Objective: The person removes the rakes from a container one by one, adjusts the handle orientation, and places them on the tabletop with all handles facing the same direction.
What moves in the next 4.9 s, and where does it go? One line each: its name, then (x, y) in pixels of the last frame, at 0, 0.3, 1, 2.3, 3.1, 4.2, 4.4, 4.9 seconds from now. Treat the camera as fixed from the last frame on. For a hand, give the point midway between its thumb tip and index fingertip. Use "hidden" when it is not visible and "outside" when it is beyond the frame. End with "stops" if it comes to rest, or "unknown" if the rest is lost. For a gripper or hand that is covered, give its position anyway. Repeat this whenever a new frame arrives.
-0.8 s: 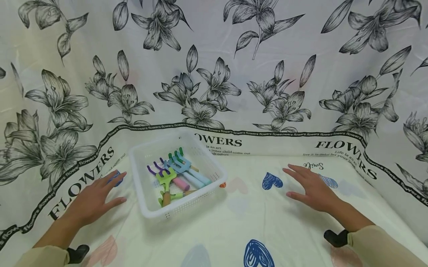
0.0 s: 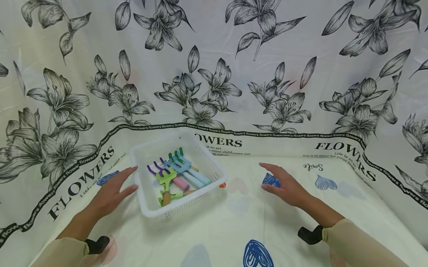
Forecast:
light blue toy rake: (193, 171) (193, 171) (193, 171) (193, 171) (187, 170) (187, 166) (188, 164) (199, 159)
right hand: (257, 176) (249, 173) (224, 172) (187, 168) (186, 186) (189, 166) (192, 161) (205, 151)

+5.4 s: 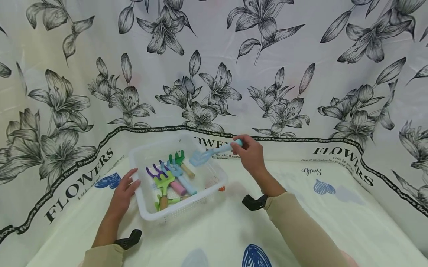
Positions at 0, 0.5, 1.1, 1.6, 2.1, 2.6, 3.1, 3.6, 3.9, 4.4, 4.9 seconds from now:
light blue toy rake: (215, 151) (236, 149) (241, 166) (243, 171) stops
right hand: (228, 141) (249, 143) (255, 162) (259, 172) (260, 175) (253, 167) (233, 160) (213, 161) (201, 166) (190, 173) (183, 181)

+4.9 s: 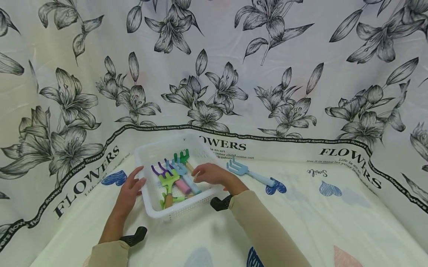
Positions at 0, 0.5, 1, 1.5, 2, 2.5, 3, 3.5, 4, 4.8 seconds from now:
light blue toy rake: (186, 178) (186, 178) (187, 177) (188, 171) (192, 168) (198, 163) (221, 152) (244, 157) (252, 176) (251, 189)
right hand: (188, 180) (187, 191) (189, 192) (190, 181) (195, 168) (204, 158) (236, 148) (257, 157) (262, 178) (258, 199)

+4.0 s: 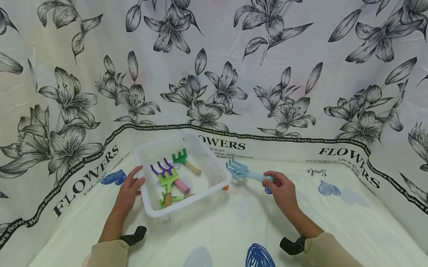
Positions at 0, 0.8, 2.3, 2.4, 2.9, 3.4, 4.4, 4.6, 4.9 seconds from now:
light blue toy rake: (251, 175) (250, 189) stops
right hand: (261, 178) (257, 199) (234, 165) (230, 164) (203, 168) (184, 173) (172, 187) (176, 187) (178, 190)

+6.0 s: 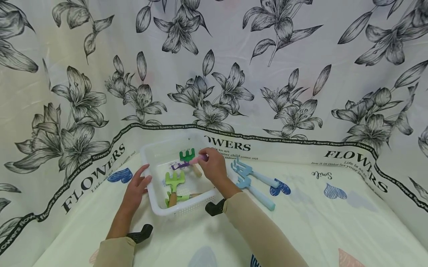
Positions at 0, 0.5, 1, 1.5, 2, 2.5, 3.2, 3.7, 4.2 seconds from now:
purple rake with pink handle: (189, 162) (197, 161) (206, 160) (215, 163) (225, 155) (244, 152) (262, 160) (273, 165) (280, 168)
right hand: (194, 157) (199, 151) (217, 154) (228, 156) (242, 153) (260, 153) (276, 159) (284, 164) (288, 176)

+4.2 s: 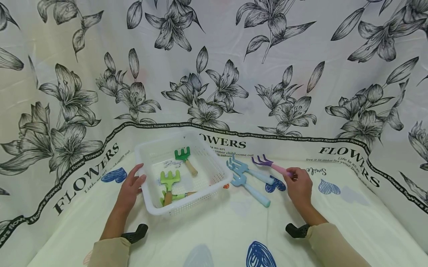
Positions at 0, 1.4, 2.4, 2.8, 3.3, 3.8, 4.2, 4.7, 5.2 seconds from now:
right hand: (283, 173) (276, 177) (245, 159) (227, 156) (212, 158) (204, 156) (198, 157) (190, 161) (186, 162)

